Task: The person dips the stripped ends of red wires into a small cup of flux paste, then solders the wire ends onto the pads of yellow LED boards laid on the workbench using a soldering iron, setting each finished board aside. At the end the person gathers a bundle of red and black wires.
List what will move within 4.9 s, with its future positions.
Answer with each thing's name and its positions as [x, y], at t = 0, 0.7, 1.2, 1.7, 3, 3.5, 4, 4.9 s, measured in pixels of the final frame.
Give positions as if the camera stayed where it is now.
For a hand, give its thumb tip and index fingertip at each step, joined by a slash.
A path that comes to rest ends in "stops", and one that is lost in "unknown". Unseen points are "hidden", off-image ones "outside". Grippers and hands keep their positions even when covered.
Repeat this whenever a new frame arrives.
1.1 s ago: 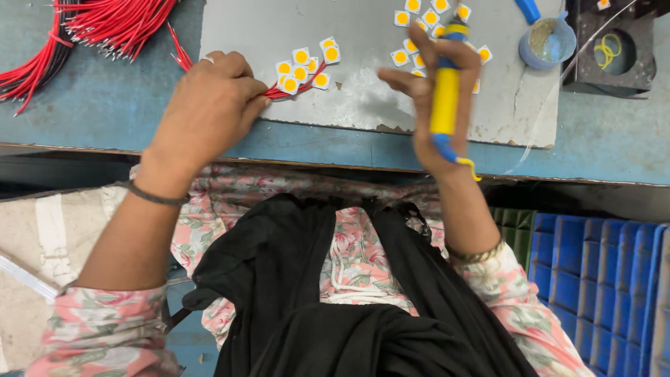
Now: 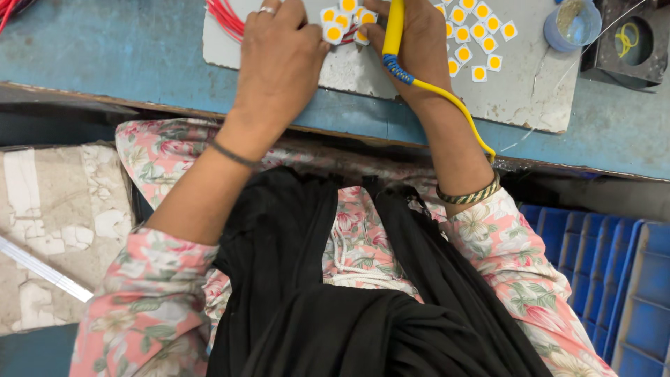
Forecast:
yellow and blue soldering iron: [396, 16] [518, 12] [580, 98] [563, 88] hidden hidden outside outside
bunch of red wires with yellow LED boards: [304, 35] [303, 39] outside outside outside stops
small bundle of red and black wires: [8, 8] [8, 8] [8, 8] [8, 8] outside outside [60, 34] [390, 126]
left hand: [324, 49]/[316, 44] [310, 54]/[304, 53] outside outside outside outside [10, 1]/outside [364, 104]/[393, 108]
right hand: [366, 28]/outside [468, 17]/outside [521, 91]/[571, 83] [504, 96]/[546, 84] unknown

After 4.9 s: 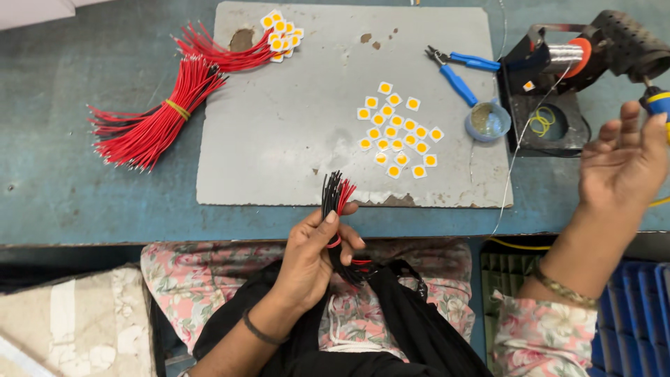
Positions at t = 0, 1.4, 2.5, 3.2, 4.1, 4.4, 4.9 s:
small bundle of red and black wires: [336, 239] [331, 254] [328, 261] [328, 263] [335, 248] [336, 247] [327, 244]
left hand: [326, 212]/[355, 209] [319, 221]/[345, 223] [313, 232]/[345, 231] [310, 234]/[347, 249] [329, 227]/[350, 225] [329, 229]/[352, 224] [332, 230]/[340, 221]
right hand: [661, 122]/[647, 116] [345, 227]/[346, 214] [342, 229]/[342, 224] [342, 230]/[342, 227] [347, 233]/[344, 223] [350, 227]/[345, 225] [349, 225]/[340, 220]

